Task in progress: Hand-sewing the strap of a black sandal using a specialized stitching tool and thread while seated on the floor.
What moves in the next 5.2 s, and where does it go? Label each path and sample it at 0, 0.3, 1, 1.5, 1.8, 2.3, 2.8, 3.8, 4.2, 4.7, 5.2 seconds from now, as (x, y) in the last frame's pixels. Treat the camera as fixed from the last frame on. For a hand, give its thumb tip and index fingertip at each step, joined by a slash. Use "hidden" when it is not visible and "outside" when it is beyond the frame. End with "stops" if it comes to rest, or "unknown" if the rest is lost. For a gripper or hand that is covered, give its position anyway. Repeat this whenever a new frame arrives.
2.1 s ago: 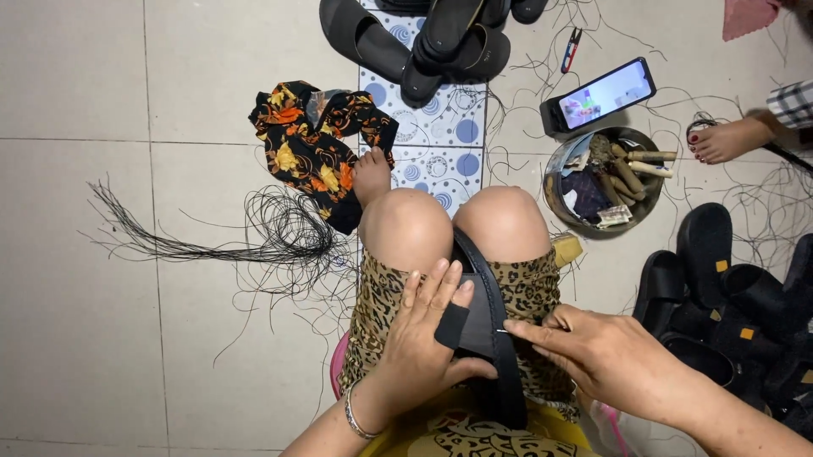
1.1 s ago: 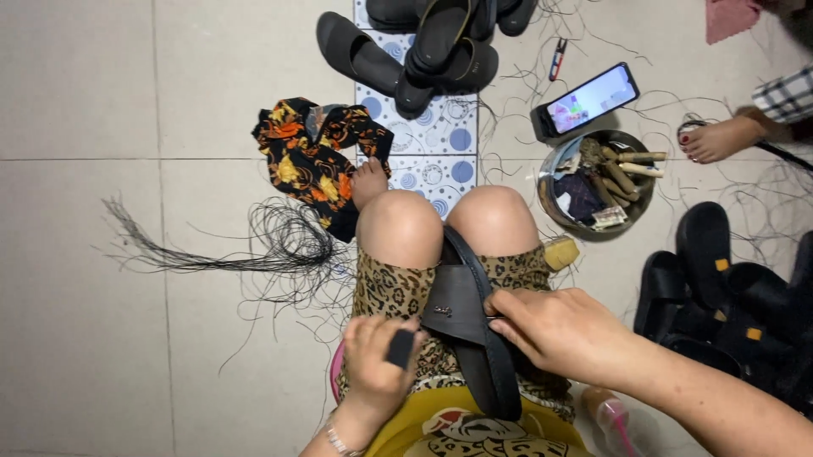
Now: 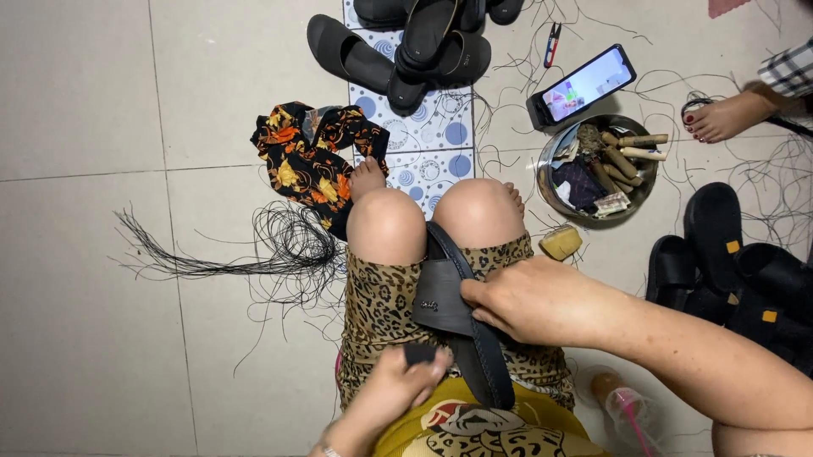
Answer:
wooden-handled stitching awl: hidden hidden hidden hidden hidden hidden hidden hidden hidden (680, 258) (499, 323)
left hand: (438, 367)/(443, 366) (380, 392)/(388, 375) (465, 348)/(461, 348) (467, 344)/(464, 344) (471, 334)/(472, 331) (469, 330)/(473, 324) (444, 367)/(445, 359) (464, 335)/(463, 336) (463, 344)/(467, 349) (422, 349)/(428, 350) (415, 347)/(421, 338)
right hand: (481, 311)/(492, 300) (482, 310)/(494, 298) (490, 324)/(499, 312) (502, 331)/(493, 310) (505, 326)/(499, 310) (508, 330)/(503, 311) (510, 329)/(501, 313) (504, 321)/(511, 313) (530, 339)/(502, 310) (694, 291)/(664, 252) (490, 322)/(496, 320)

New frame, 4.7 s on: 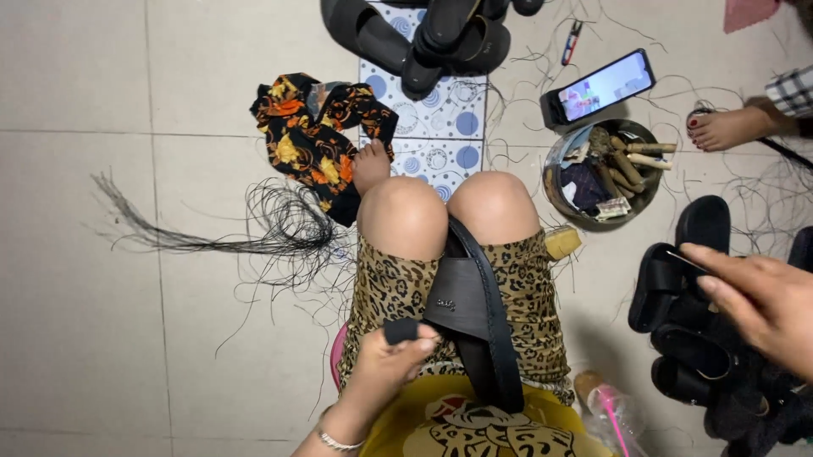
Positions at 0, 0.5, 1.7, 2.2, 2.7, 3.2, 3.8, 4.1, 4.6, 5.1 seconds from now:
black slide sandal: (473, 310) (473, 310) (473, 310) (473, 310) (473, 310) (473, 310) (473, 310) (473, 310) (473, 310) (518, 329)
wooden-handled stitching awl: (692, 263) (510, 318) (562, 342) (574, 344) (582, 289) hidden hidden hidden (621, 286) (595, 325)
black sewing thread strand: (447, 340) (439, 330) (441, 331) (436, 327) hidden hidden hidden hidden hidden hidden
left hand: (430, 341)/(436, 342) (422, 338)/(429, 329) (426, 343)/(432, 332) (423, 338)/(430, 331) (406, 333)/(415, 318) (396, 337)/(395, 317) (439, 337)/(418, 335) (447, 394)/(432, 406) (348, 368)/(368, 335) (342, 340)/(353, 323)
right hand: (704, 295)/(676, 256) (500, 317)/(507, 315) (536, 353)/(554, 360) (548, 364)/(540, 332) (565, 284)/(556, 279) (735, 233)/(734, 224) (527, 371)/(527, 374) (528, 330)/(522, 353) (588, 264)/(587, 238) (567, 340)/(546, 276)

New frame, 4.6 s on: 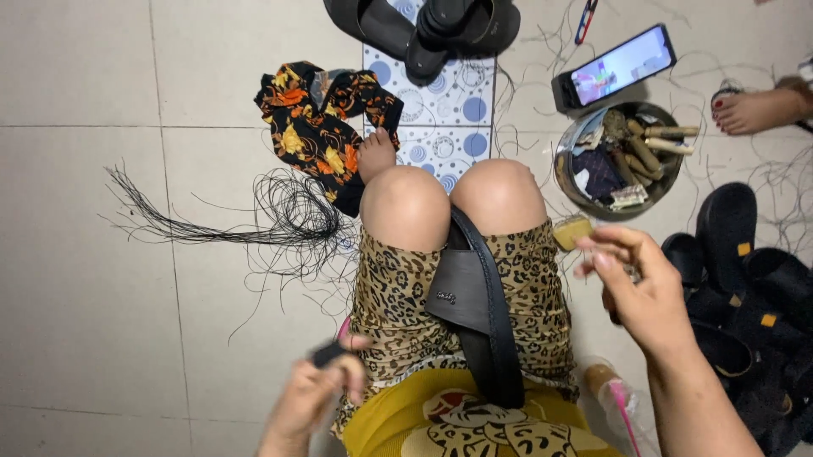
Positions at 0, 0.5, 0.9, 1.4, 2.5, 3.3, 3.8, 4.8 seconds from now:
black slide sandal: (473, 305) (512, 334) (521, 335) (491, 311) (483, 303) (456, 279) (475, 289) (475, 289)
wooden-handled stitching awl: (622, 286) (593, 326) (602, 328) (611, 323) hidden hidden (584, 313) hidden
left hand: (341, 367)/(362, 332) (336, 338)/(347, 320) (335, 336)/(345, 317) (422, 327)/(375, 278) (493, 335)/(467, 273) (443, 297)/(449, 298) (425, 323)/(432, 330) unknown
right hand: (588, 262)/(588, 235) (565, 341)/(545, 274) (581, 345)/(542, 285) (590, 317)/(608, 252) (504, 312)/(509, 297) (490, 285)/(485, 277) (549, 329)/(538, 321) outside

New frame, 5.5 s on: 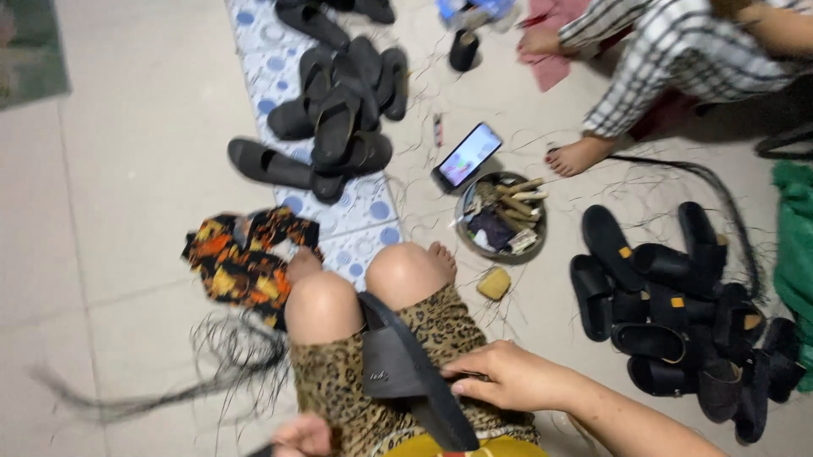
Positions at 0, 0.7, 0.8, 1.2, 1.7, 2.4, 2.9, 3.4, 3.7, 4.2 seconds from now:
black slide sandal: (409, 369) (409, 369) (409, 369) (417, 365) (416, 366) (421, 361) (424, 364) (429, 364) (421, 366) (420, 360)
wooden-handled stitching awl: hidden (538, 290) (534, 297) (466, 361) (472, 360) (448, 356) (457, 363) (467, 371) (580, 346) (529, 354)
left hand: outside/(287, 449) (258, 398)/(249, 400) (292, 389)/(248, 367) (441, 408)/(385, 333) (444, 401)/(391, 332) (371, 417)/(360, 409) (425, 394)/(425, 380) (431, 400)/(434, 402) (414, 402)/(405, 413) (362, 412)/(372, 409)
right hand: (462, 387)/(450, 375) (519, 279)/(513, 255) (522, 299)/(511, 268) (493, 378)/(448, 361) (501, 383)/(450, 349) (444, 364)/(423, 326) (444, 357)/(407, 317) (475, 374)/(432, 331) (586, 361)/(548, 305) (513, 405)/(503, 365)

